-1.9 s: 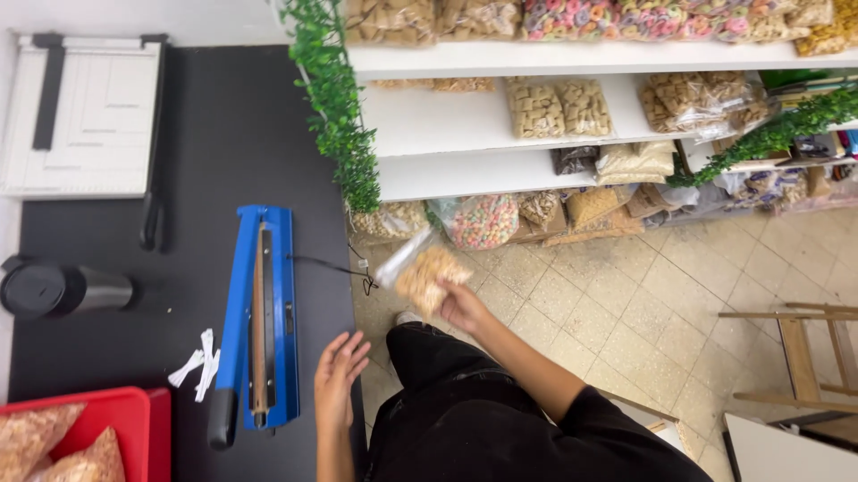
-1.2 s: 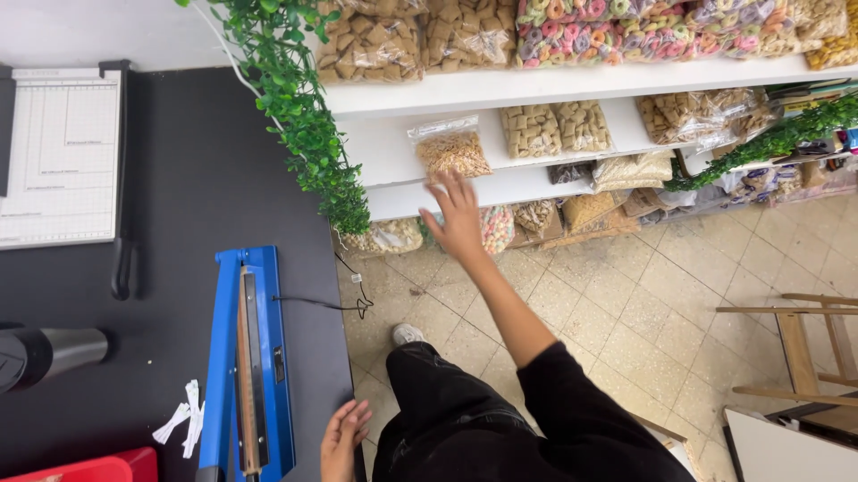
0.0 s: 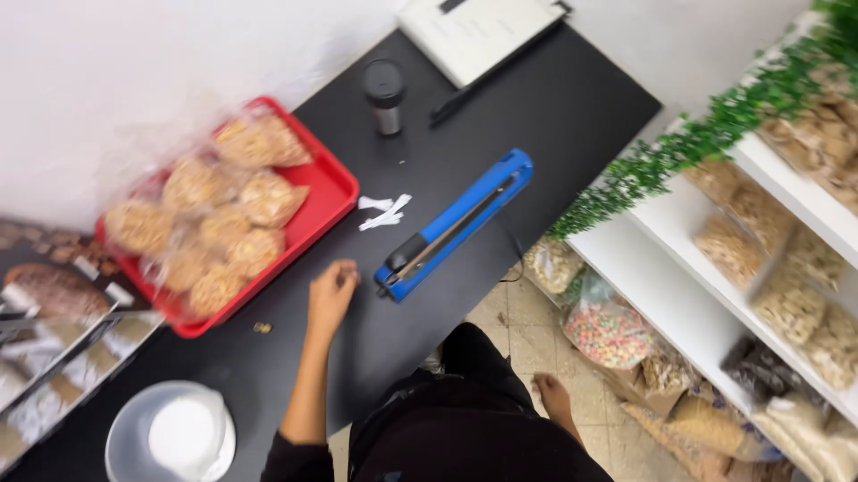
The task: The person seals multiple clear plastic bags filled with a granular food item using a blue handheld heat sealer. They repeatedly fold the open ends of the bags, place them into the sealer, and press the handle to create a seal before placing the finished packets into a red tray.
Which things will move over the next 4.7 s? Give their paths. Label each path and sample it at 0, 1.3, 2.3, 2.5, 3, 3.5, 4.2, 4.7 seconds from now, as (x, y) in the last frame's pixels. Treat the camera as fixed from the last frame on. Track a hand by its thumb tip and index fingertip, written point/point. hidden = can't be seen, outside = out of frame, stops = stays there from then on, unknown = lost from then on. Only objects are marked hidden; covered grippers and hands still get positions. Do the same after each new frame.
clear bag of cereal flakes with long top: (255, 250) (299, 385) (339, 303) (339, 311) (370, 329) (375, 325) stops
left hand: (354, 275)/(356, 267) (319, 300)/(336, 297) (377, 333)/(341, 283) (371, 325)/(338, 281) (389, 330)/(371, 312) (381, 319)/(368, 306) (392, 323)/(373, 307) (381, 321)/(374, 305)
right hand: (530, 372)/(529, 373) (380, 351)/(362, 271) (379, 312)/(374, 268) (380, 322)/(373, 274) (392, 337)/(383, 305) (395, 319)/(391, 299) (394, 327)/(383, 301) (403, 316)/(396, 295)

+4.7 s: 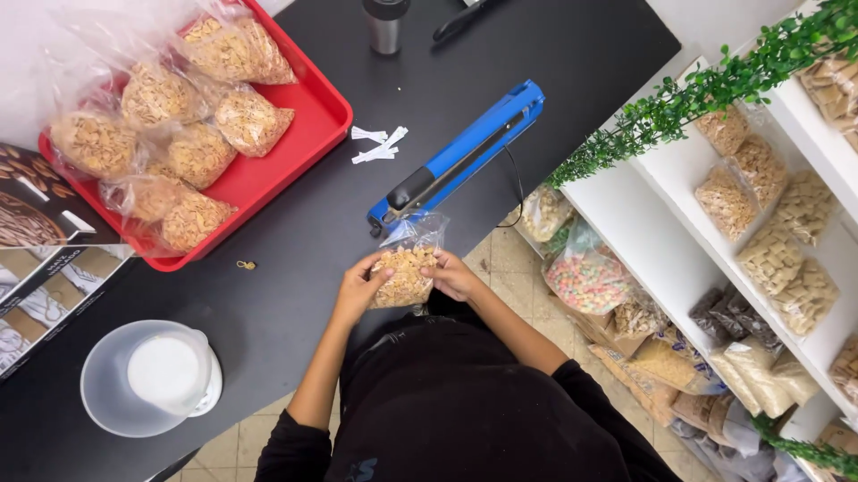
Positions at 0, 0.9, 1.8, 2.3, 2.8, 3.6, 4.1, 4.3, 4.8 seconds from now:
left hand: (396, 271)/(390, 253) (364, 247)/(374, 244) (355, 251)/(360, 255) (367, 245)/(368, 242) stops
right hand: (417, 270)/(412, 248) (430, 241)/(426, 232) (430, 243)/(431, 240) (437, 246)/(437, 241) (439, 245)/(439, 233) (447, 250)/(453, 244) (451, 234)/(448, 231) (436, 250)/(436, 221) (443, 232)/(450, 207)

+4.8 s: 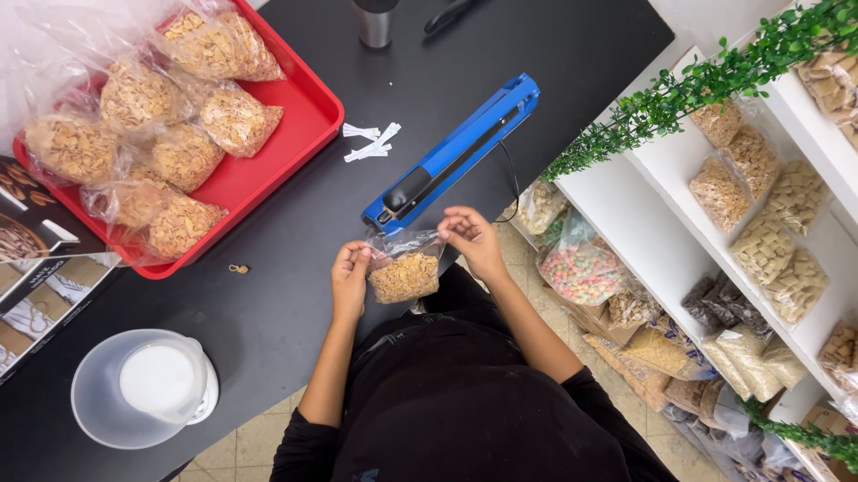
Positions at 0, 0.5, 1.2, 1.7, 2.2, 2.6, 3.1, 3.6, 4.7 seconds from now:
left hand: (363, 249)/(365, 244) (361, 240)/(353, 233) (358, 240)/(355, 233) (425, 235)/(421, 229) (417, 229)/(414, 229) (423, 230)/(415, 235) (380, 222)/(376, 216) (389, 256)/(389, 251) (364, 242)/(368, 233)
right hand: (440, 233)/(446, 207) (444, 237)/(456, 219) (427, 229)/(425, 214) (417, 236)/(417, 228) (419, 239)/(420, 234) (420, 238)/(424, 242) (423, 237)/(426, 232) (439, 231)/(443, 227) (431, 242)/(419, 244)

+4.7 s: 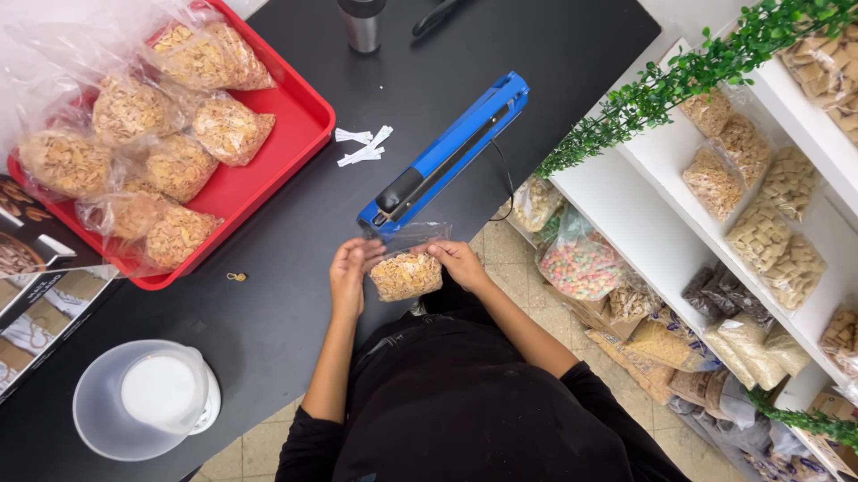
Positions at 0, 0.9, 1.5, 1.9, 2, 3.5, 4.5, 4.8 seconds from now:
left hand: (359, 247)/(363, 238) (365, 250)/(377, 251) (351, 251)/(362, 258) (390, 268)/(385, 252) (390, 258)/(389, 254) (373, 248)/(380, 241) (382, 258)/(376, 250) (391, 249)/(387, 241)
right hand: (426, 244)/(414, 246) (431, 248)/(427, 239) (426, 252)/(429, 249) (424, 251)/(426, 249) (423, 250)/(424, 246) (431, 254)/(434, 227) (438, 244)/(443, 227) (450, 225)/(456, 208)

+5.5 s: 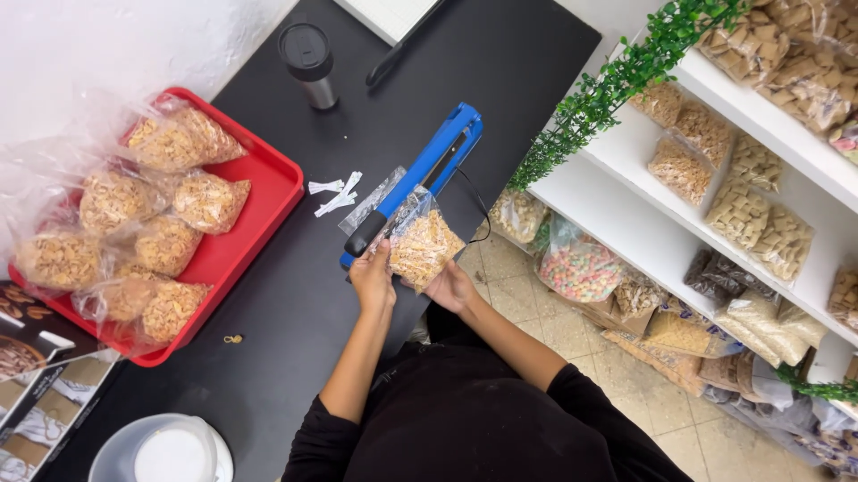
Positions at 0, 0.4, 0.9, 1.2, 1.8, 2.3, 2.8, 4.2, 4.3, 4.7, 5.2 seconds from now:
clear bag of cereal flakes with long top: (422, 246) (430, 225) (433, 213) (434, 207) (445, 210) (443, 208) (439, 207) stops
left hand: (384, 240)/(379, 236) (393, 221)/(385, 214) (381, 227)/(368, 218) (387, 221)/(382, 209) (434, 192)/(434, 170) (431, 191)/(424, 170) (423, 180)/(415, 150) (362, 194)/(374, 171) (390, 207)/(390, 188) (384, 225)/(376, 205) (380, 231)/(374, 211)
right hand: (448, 254)/(419, 244) (440, 230)/(427, 219) (442, 215)/(438, 208) (441, 206)/(437, 201) (443, 200)/(441, 198) (442, 195)/(440, 195) (441, 199)/(439, 199) stops

